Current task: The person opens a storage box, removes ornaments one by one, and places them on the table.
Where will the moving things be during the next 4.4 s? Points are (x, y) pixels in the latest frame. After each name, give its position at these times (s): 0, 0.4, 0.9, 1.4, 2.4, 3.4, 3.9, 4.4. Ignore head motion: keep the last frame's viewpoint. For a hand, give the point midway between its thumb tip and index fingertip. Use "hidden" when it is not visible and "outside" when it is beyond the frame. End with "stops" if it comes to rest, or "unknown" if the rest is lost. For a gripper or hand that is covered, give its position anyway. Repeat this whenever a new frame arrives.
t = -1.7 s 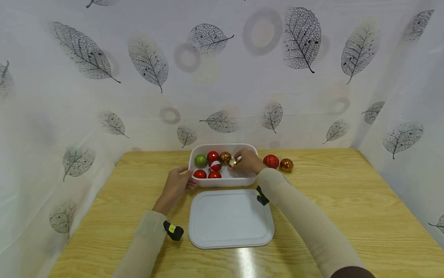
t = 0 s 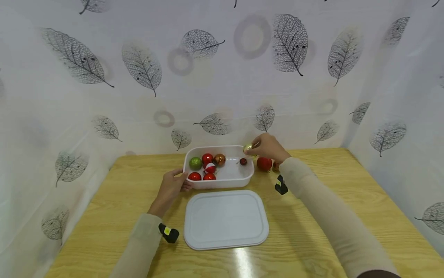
shiny gold ball ornament: (248, 148) (262, 145) (279, 145) (291, 151) (292, 163) stops
right hand: (248, 150) (261, 146) (281, 145) (292, 151) (293, 164) (296, 155) (287, 148) unknown

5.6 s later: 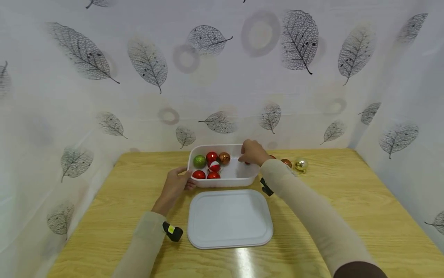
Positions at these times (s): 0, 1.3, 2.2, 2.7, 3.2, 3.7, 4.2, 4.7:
small dark red ball ornament: hidden hidden (236, 164) (235, 164) (237, 160) (246, 154) (258, 149) (271, 151)
right hand: (241, 157) (241, 159) (236, 165) (235, 167) (236, 162) (245, 155) (257, 151) (269, 154)

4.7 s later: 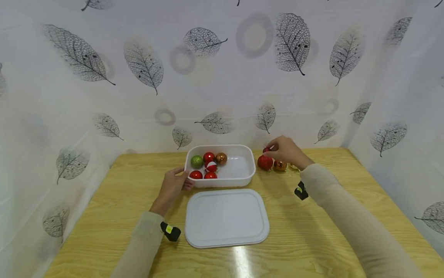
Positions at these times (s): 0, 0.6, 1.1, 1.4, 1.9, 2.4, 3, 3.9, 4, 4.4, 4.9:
small dark red ball ornament: (266, 151) (271, 164) (270, 172) stops
right hand: (264, 153) (272, 165) (271, 174) (271, 177) (271, 176) (273, 171) (263, 155) (227, 164) (224, 166) (216, 173) (212, 176)

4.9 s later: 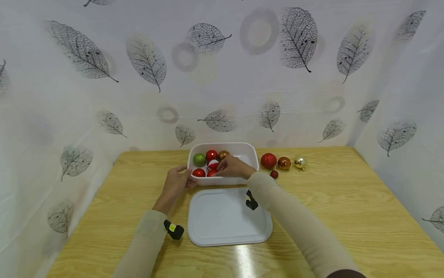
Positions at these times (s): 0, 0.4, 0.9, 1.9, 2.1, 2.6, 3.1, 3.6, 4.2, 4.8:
shiny red ball ornament: (213, 175) (213, 175) (212, 174) (217, 170) (219, 168) (227, 160) (240, 153) (258, 150) (281, 156) (291, 164)
right hand: (215, 175) (214, 175) (211, 174) (216, 169) (217, 166) (227, 158) (239, 151) (259, 149) (282, 154) (292, 163)

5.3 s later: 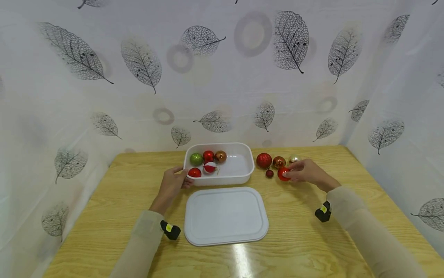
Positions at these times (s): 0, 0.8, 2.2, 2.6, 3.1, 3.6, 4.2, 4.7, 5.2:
right hand: (286, 172) (284, 174) (277, 152) (257, 151) (231, 161) (218, 167) (210, 168) stops

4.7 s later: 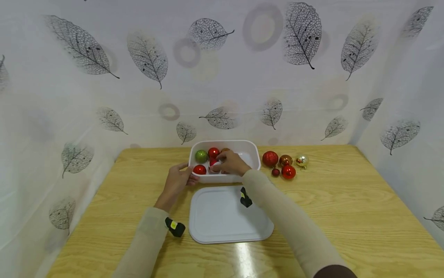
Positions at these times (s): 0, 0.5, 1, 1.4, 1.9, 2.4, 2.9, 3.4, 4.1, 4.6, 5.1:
red and white ball ornament: (215, 165) (217, 165) (224, 159) (233, 154) (246, 148) (267, 144) (292, 146) (311, 153) (318, 167) (317, 173) (317, 173)
right hand: (213, 165) (214, 164) (222, 159) (231, 153) (245, 146) (266, 142) (293, 143) (313, 150) (320, 165) (319, 169) (319, 169)

